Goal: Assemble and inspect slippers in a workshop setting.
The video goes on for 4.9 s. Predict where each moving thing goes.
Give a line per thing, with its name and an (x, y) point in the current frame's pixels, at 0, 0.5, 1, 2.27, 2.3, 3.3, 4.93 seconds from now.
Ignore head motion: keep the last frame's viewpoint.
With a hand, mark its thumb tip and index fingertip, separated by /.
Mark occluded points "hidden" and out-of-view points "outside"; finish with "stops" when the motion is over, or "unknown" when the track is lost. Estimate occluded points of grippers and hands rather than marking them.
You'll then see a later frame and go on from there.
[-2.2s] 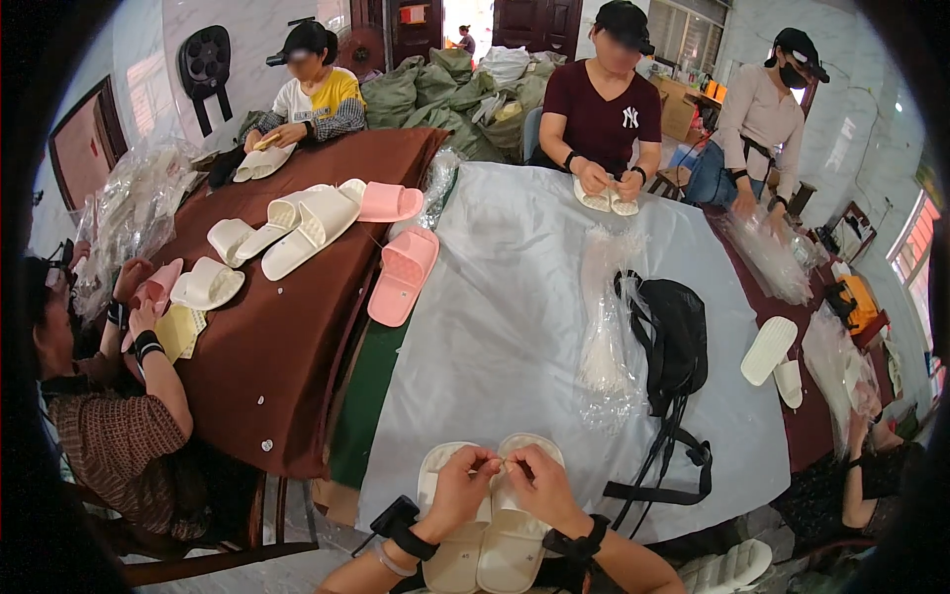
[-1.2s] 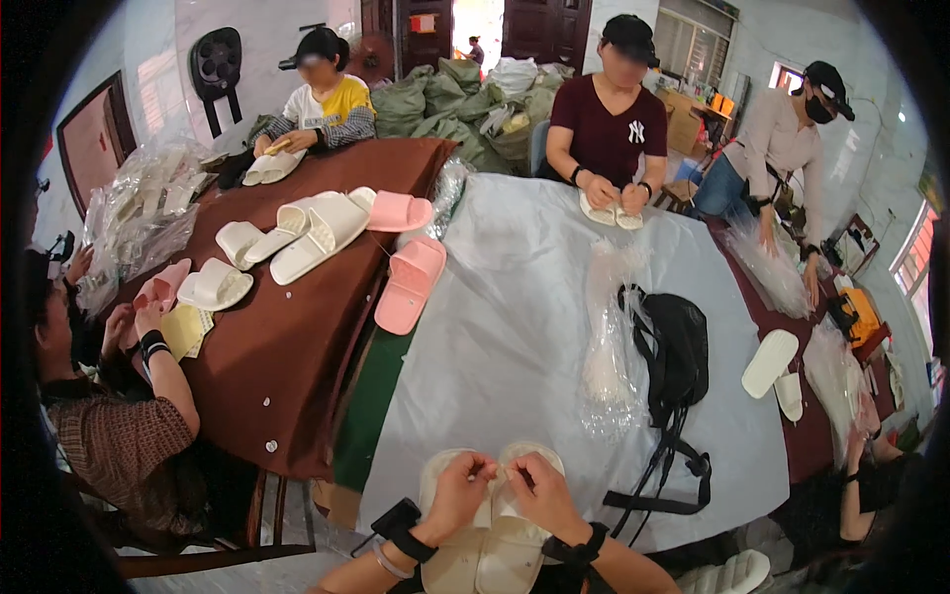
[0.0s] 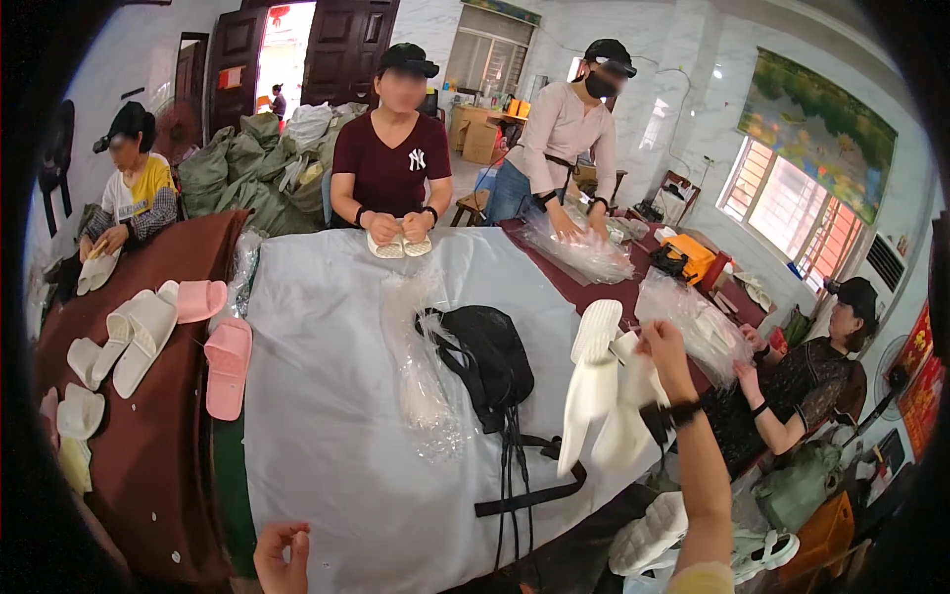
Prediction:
tied pair of white slippers: (612, 392) (582, 365) stops
white left-foot slipper: (131, 318) (131, 318) (131, 318) (327, 516) (340, 527) (339, 538) (328, 544)
white right-foot slipper: (144, 342) (144, 342) (142, 341) (304, 488) (316, 488) (430, 536) (396, 526)
left hand: (300, 537)/(300, 529) (152, 426)/(147, 414) (136, 345)/(114, 342) (286, 501)/(287, 483) (304, 506)/(299, 485) (392, 588)/(355, 564) (421, 581)/(440, 590)
right hand: (643, 331)/(646, 336) (589, 432)/(612, 393) (427, 531)/(415, 493) (470, 544)/(461, 519) (473, 540)/(464, 515) (450, 511)/(441, 479) outside

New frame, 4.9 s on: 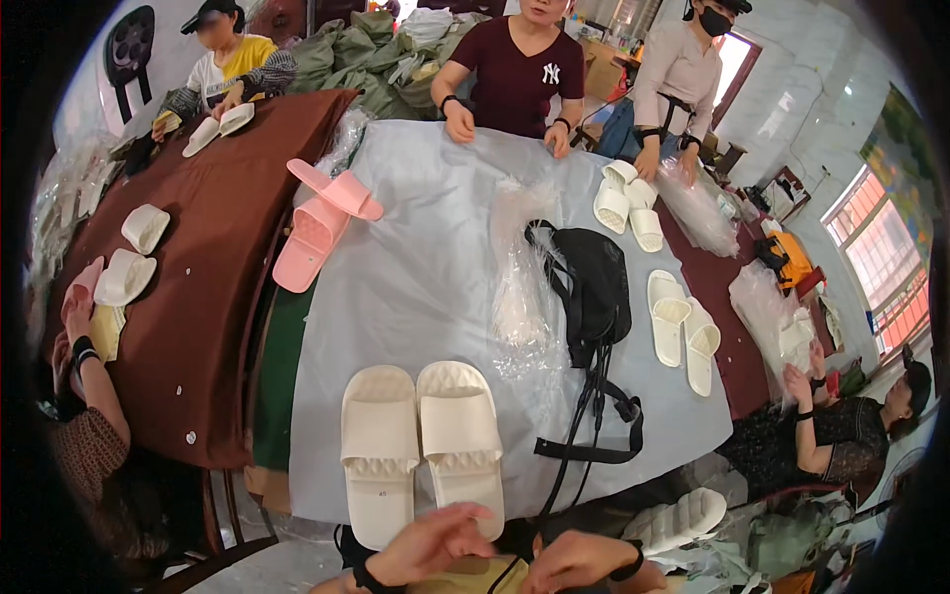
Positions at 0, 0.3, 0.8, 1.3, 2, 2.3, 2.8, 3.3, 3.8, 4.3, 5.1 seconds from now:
thin plastic loop fastener: hidden (414, 488) (423, 493) (465, 536) (443, 491) (431, 500) (444, 485) (471, 499) (463, 416) (461, 415) (456, 425)
left hand: (464, 514)/(480, 528) (408, 494)/(423, 511) (402, 491)/(424, 502) (475, 529)/(510, 532) (388, 495)/(404, 490) (429, 516)/(435, 518) (411, 496)/(410, 486) (449, 524)/(457, 515) (466, 449)/(470, 453) (472, 446)/(477, 448) (463, 459)/(472, 451)
right hand: (544, 581)/(536, 581) (547, 413)/(538, 415) (585, 435)/(569, 440) (482, 530)/(463, 519) (499, 494)/(483, 490) (484, 519)/(480, 511) (482, 492)/(477, 483) (489, 484)/(485, 483) (466, 380)/(469, 376) (457, 392)/(460, 396) (457, 383)/(459, 386)

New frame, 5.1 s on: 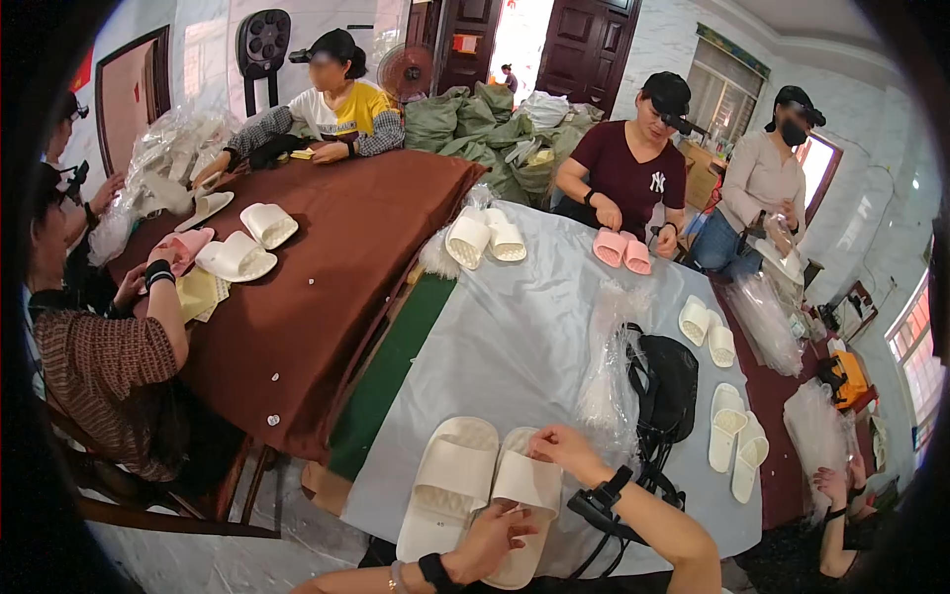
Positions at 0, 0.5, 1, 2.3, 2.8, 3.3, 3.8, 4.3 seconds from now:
thin plastic loop fastener: (520, 483) (525, 463) (523, 454) (476, 474) hidden hidden hidden hidden
left hand: (519, 512)/(528, 508) (523, 456)/(524, 458) (510, 448)/(516, 451) (460, 499)/(464, 490) (462, 474)/(466, 468) (466, 480)/(467, 472) (464, 482)/(468, 480) (458, 494)/(461, 481)
right hand: (530, 448)/(530, 451) (532, 465)/(537, 459) (538, 448)/(536, 444) (479, 457)/(480, 455) (468, 465)/(471, 467) (469, 471)/(474, 473) (467, 472)/(471, 473) (469, 458)/(473, 448)

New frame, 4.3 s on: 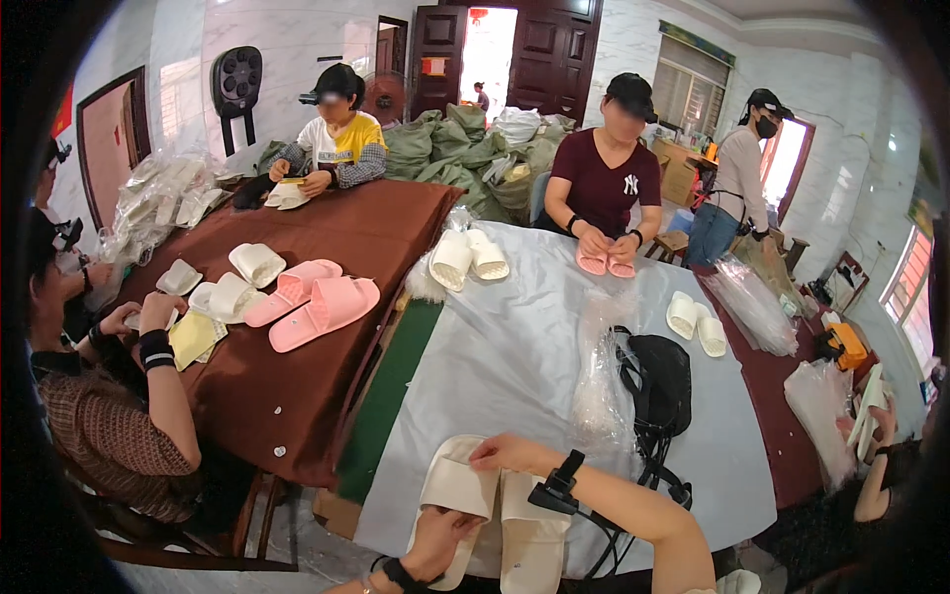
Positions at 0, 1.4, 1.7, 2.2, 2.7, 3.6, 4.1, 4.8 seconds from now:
left hand: (465, 507)/(468, 495) (496, 451)/(499, 448) (501, 457)/(500, 455) (497, 456)/(501, 450) (498, 458)/(499, 455) stops
right hand: (473, 472)/(476, 462) (542, 465)/(542, 456) (538, 462)/(534, 453) (533, 461)/(529, 450) (516, 464)/(512, 462) stops

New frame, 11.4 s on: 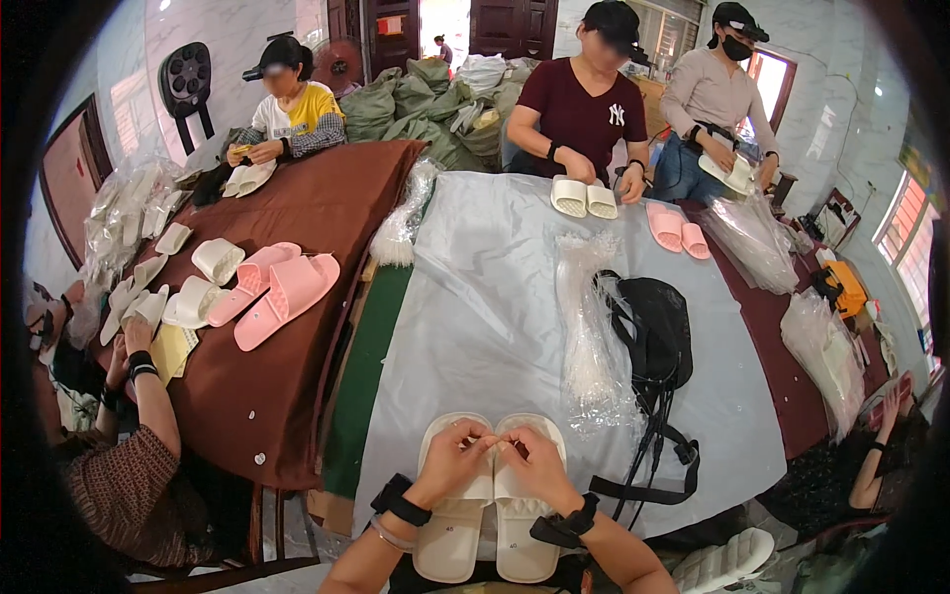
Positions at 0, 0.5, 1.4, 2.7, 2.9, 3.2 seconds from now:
right hand: (503, 447)/(505, 440) (509, 446)/(512, 441) (500, 444)/(501, 437) (521, 437)/(521, 435) stops

